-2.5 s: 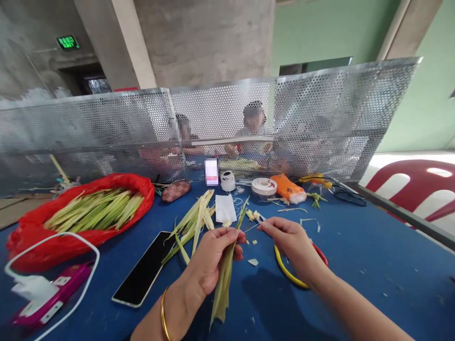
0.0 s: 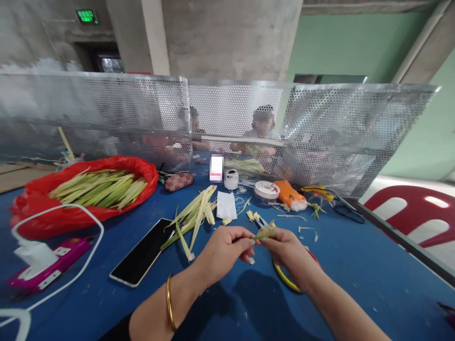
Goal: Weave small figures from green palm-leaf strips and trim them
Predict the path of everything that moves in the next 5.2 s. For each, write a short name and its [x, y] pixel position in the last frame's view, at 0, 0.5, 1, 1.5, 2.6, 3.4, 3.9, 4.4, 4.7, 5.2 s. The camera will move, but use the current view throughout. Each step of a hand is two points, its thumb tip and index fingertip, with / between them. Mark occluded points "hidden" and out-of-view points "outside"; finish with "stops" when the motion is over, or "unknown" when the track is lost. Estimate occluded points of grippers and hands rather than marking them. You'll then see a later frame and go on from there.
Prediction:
bunch of green palm-leaf strips: [257, 237] [196, 262] [250, 229] [253, 227] [249, 239] [240, 260] [233, 275] [235, 287] [240, 282] [241, 281]
thin white string: [254, 251] [252, 246] [250, 241] [248, 242] hidden hidden hidden hidden [254, 237] [252, 240]
left hand: [254, 241]/[259, 246] [248, 255]/[254, 262] [250, 232]/[249, 235] [247, 234]/[250, 237] [255, 235]/[253, 239] [262, 247]/[259, 251] [253, 236]/[251, 239] [254, 246]/[252, 248] [252, 242]/[254, 245] [250, 240]/[248, 240]
right hand: [256, 237]/[260, 246] [260, 247]/[257, 256] [252, 239]/[256, 252] [256, 253]/[253, 261] [265, 232]/[265, 240] [267, 230]/[269, 239] [259, 240]/[256, 250] [254, 243]/[255, 256] [258, 232]/[260, 239] [247, 250]/[242, 249]

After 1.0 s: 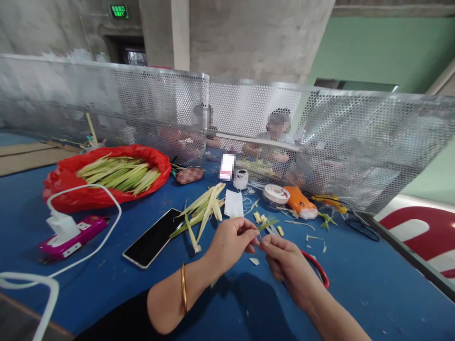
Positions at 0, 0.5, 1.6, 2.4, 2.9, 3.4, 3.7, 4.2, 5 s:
bunch of green palm-leaf strips: [259, 228] [263, 227] [259, 238] [248, 257] [240, 271] [240, 282] [244, 279] [245, 279] [239, 290]
left hand: [259, 232]/[258, 234] [257, 233]/[258, 236] [265, 235]/[262, 238] [273, 248]/[268, 251] [262, 236]/[260, 239] [262, 246]/[259, 248] [259, 242]/[262, 245] [257, 240]/[255, 240] [254, 251]/[253, 243]
right hand: [261, 239]/[263, 252] [265, 252]/[261, 260] [276, 233]/[275, 241] [278, 232]/[279, 242] [269, 241]/[265, 250] [263, 243]/[263, 256] [267, 233]/[268, 240] [254, 249]/[249, 247] [262, 249]/[262, 252]

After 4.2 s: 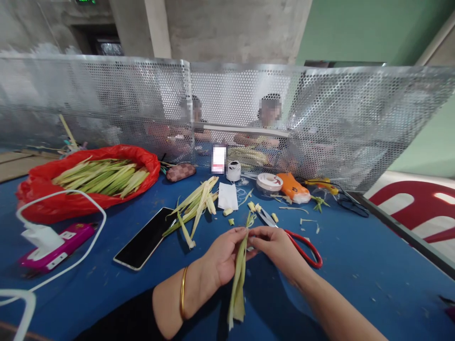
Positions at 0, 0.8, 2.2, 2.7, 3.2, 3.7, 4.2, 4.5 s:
bunch of green palm-leaf strips: [240, 269] [235, 281] [239, 292] [243, 294] [241, 291] [244, 291] [240, 287] [239, 289]
thin white string: [252, 230] [249, 234] [250, 235] [250, 237] [255, 242] [253, 243] [257, 247] [257, 244]
left hand: [250, 230]/[249, 230] [249, 241]/[247, 233] [252, 239]/[250, 243] [254, 236]/[251, 242] [258, 249]/[252, 244] [258, 254]/[257, 252] [258, 247]/[253, 245] [258, 243]/[251, 243]
right hand: [247, 239]/[243, 238] [254, 239]/[255, 242] [254, 238]/[254, 247] [256, 240]/[255, 249] [257, 234]/[265, 244] [252, 230]/[253, 238] [261, 246]/[256, 247] [260, 239]/[258, 244]

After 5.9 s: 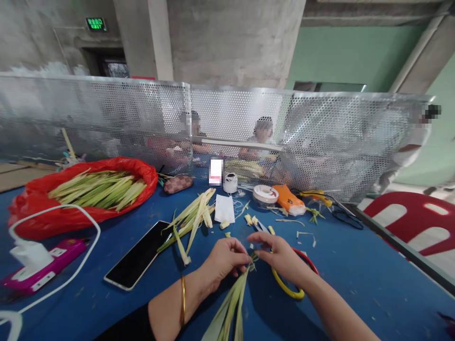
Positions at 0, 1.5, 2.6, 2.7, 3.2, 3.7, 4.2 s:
bunch of green palm-leaf strips: [235, 298] [226, 292] [219, 283] [219, 283] [218, 289] [218, 295] [219, 296]
thin white string: [253, 257] [249, 253] [244, 246] [245, 247] hidden hidden hidden
left hand: [252, 260]/[246, 255] [246, 251]/[245, 252] [240, 242]/[239, 244] [240, 242]/[239, 245] [244, 246]/[241, 249] [243, 252]/[243, 252] [241, 254]/[242, 255]
right hand: [257, 254]/[248, 246] [256, 247]/[254, 253] [249, 248]/[254, 250] [252, 254]/[252, 253] [252, 249]/[254, 258] [248, 250]/[252, 258] [250, 254]/[253, 261]

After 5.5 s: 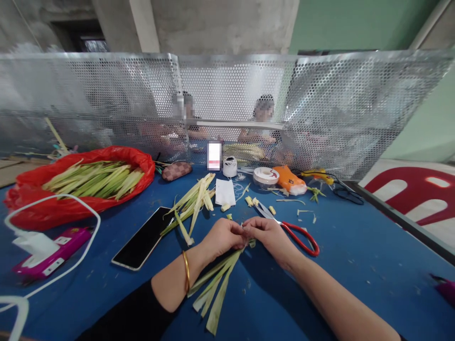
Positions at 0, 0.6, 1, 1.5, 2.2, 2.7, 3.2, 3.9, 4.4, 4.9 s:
left hand: [244, 243]/[248, 244] [244, 233]/[240, 230] [241, 229]/[239, 224] [238, 223]/[236, 222] [251, 239]/[249, 239] [251, 233]/[247, 235] [248, 233]/[245, 232] [241, 234]/[245, 235] [241, 230]/[244, 233] [241, 230]/[245, 231]
right hand: [243, 228]/[246, 233] [247, 223]/[250, 229] [245, 228]/[251, 235] [246, 227]/[250, 234] [245, 225]/[249, 233] [249, 239]/[252, 241] [250, 241]/[254, 245] [250, 235]/[242, 233] [246, 234]/[241, 232] [247, 233]/[248, 232]

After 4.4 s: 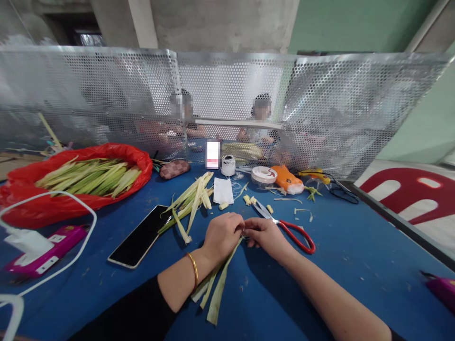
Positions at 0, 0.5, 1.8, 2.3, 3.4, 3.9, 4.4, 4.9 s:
bunch of green palm-leaf strips: [221, 272] [223, 269] [222, 258] [222, 263] [224, 249] [216, 252] [212, 241] [210, 231]
thin white string: hidden hidden [242, 229] [244, 228] [244, 219] [239, 219] hidden hidden
left hand: [239, 228]/[242, 231] [239, 228]/[243, 229] [239, 227]/[234, 228] [243, 225]/[238, 226] [247, 219]/[246, 223] [242, 212]/[238, 217] [233, 205]/[228, 210] [227, 201]/[223, 205]
right hand: [244, 232]/[239, 230] [245, 231]/[245, 231] [246, 221]/[253, 231] [245, 223]/[249, 232] [247, 216]/[248, 224] [242, 223]/[242, 230] [267, 238]/[260, 229] [289, 235]/[281, 227]

